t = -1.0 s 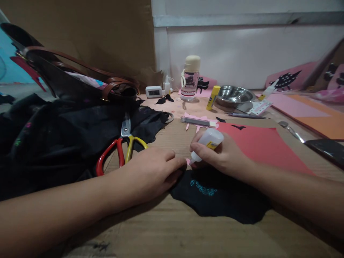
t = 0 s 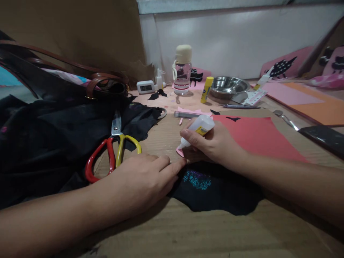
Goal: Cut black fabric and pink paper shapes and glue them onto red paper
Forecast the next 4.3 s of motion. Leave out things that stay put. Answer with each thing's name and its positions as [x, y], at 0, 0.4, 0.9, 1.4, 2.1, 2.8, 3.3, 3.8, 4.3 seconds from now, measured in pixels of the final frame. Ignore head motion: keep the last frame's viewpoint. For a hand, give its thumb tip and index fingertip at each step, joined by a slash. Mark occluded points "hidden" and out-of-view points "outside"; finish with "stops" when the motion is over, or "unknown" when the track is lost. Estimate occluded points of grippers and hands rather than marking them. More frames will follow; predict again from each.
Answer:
white glue bottle with yellow label: [197, 130] [197, 130] [194, 135] [195, 133] [197, 131] [195, 131] [196, 132] [202, 132] [199, 137]
small pink paper cutout: [180, 152] [179, 153] [178, 152] [179, 153] [178, 152] [179, 151] [179, 153] [184, 156] [183, 165]
left hand: [171, 174]/[180, 163] [171, 171]/[180, 157] [172, 173]/[178, 160] [170, 173]/[178, 160] [172, 173]/[179, 159] [172, 173]/[179, 160] [175, 167]/[180, 160] [172, 161]/[180, 154] [171, 166]/[184, 156]
right hand: [177, 132]/[192, 142] [175, 132]/[190, 143] [173, 139]/[190, 150] [172, 138]/[187, 149] [174, 135]/[190, 148] [175, 135]/[187, 144] [176, 134]/[189, 145] [182, 134]/[197, 144] [183, 146]/[188, 144]

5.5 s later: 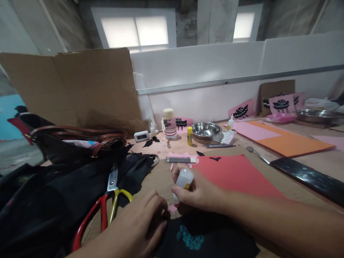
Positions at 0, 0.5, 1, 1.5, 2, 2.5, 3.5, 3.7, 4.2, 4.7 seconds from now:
white glue bottle with yellow label: [183, 183] [184, 181] [183, 183] [185, 180] [181, 185] [182, 182] [182, 183] [182, 183] [181, 185] [188, 167]
left hand: [159, 221]/[165, 219] [162, 220]/[167, 214] [162, 222]/[173, 215] [162, 221]/[173, 213] [162, 224]/[173, 215] [163, 223]/[173, 213] [162, 222]/[172, 214] [163, 223]/[172, 215] [163, 221]/[171, 213] [164, 219]/[169, 217]
right hand: [171, 194]/[178, 183] [170, 192]/[178, 185] [170, 194]/[178, 187] [171, 187]/[178, 184] [166, 195]/[173, 190] [168, 190]/[177, 187] [167, 192]/[177, 189] [168, 193]/[176, 190] [165, 196]/[176, 191] [175, 164]/[181, 167]

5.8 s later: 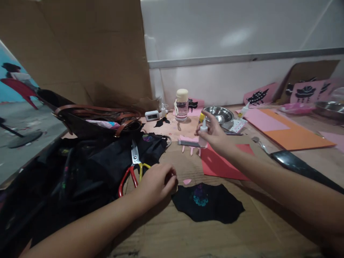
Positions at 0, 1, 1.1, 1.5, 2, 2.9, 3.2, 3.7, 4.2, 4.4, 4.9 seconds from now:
white glue bottle with yellow label: [203, 135] [183, 126] stops
black fabric piece with teal pattern: [207, 202] [207, 202] [207, 202] [206, 205] [200, 195] [197, 196] [197, 195] [196, 195] [196, 195] [193, 198] [194, 196]
left hand: [173, 176]/[174, 177] [182, 195]/[180, 198] [183, 199]/[181, 203] [180, 198]/[187, 195] [177, 195]/[184, 193] [175, 195]/[180, 201] [170, 200]/[179, 201] [171, 195]/[184, 187] [169, 195]/[184, 187] [168, 198]/[178, 199] [168, 199]/[179, 198]
right hand: [196, 130]/[200, 112] [195, 157]/[190, 147] [196, 190]/[187, 176] [200, 185]/[201, 188] [196, 177]/[195, 178] [197, 178]/[195, 181] [195, 176]/[194, 178] [195, 177]/[194, 179] [196, 178]/[193, 179] [197, 180]/[197, 187] [200, 184]/[197, 184]

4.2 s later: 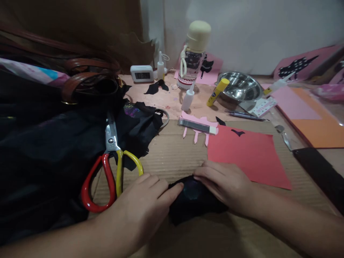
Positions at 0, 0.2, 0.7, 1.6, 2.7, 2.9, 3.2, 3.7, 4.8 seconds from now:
black fabric piece with teal pattern: [195, 199] [191, 204] [192, 198] [188, 206] [221, 208] [221, 212] [217, 209] [217, 222] [224, 216]
small pink paper cutout: [186, 183] [186, 183] hidden hidden hidden hidden [193, 190] [192, 198] [197, 189]
left hand: [160, 197]/[182, 189] [158, 200]/[171, 203] [158, 200]/[173, 202] [172, 191]/[181, 184] [204, 187]/[196, 153] [203, 215]/[203, 154] [197, 183]/[199, 162] [194, 177]/[194, 157] [205, 189]/[197, 189]
right hand: [200, 179]/[195, 179] [204, 190]/[200, 195] [205, 191]/[201, 191] [198, 194]/[195, 196] [213, 171]/[196, 171] [208, 176]/[198, 177] [209, 178]/[196, 174] [193, 221]/[191, 201] [198, 204]/[192, 184]

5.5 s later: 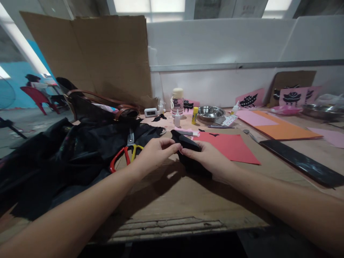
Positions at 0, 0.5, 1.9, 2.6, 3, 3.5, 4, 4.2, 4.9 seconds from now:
black fabric piece with teal pattern: [190, 152] [190, 153] [190, 152] [190, 152] [188, 156] [187, 158] [190, 155] stops
left hand: [182, 145]/[182, 152] [183, 147]/[179, 153] [181, 141]/[181, 150] [185, 152]/[184, 149] [182, 150]/[183, 150] [182, 143]/[180, 154] [183, 143]/[182, 152] [184, 148]/[178, 153] [183, 143]/[179, 155]
right hand: [178, 149]/[179, 152] [178, 155]/[178, 151] [178, 153]/[178, 154] [178, 152]/[177, 151] [181, 150]/[178, 152] [185, 141]/[178, 150] [179, 151]/[176, 149] [178, 155]/[176, 152] [178, 156]/[177, 153]

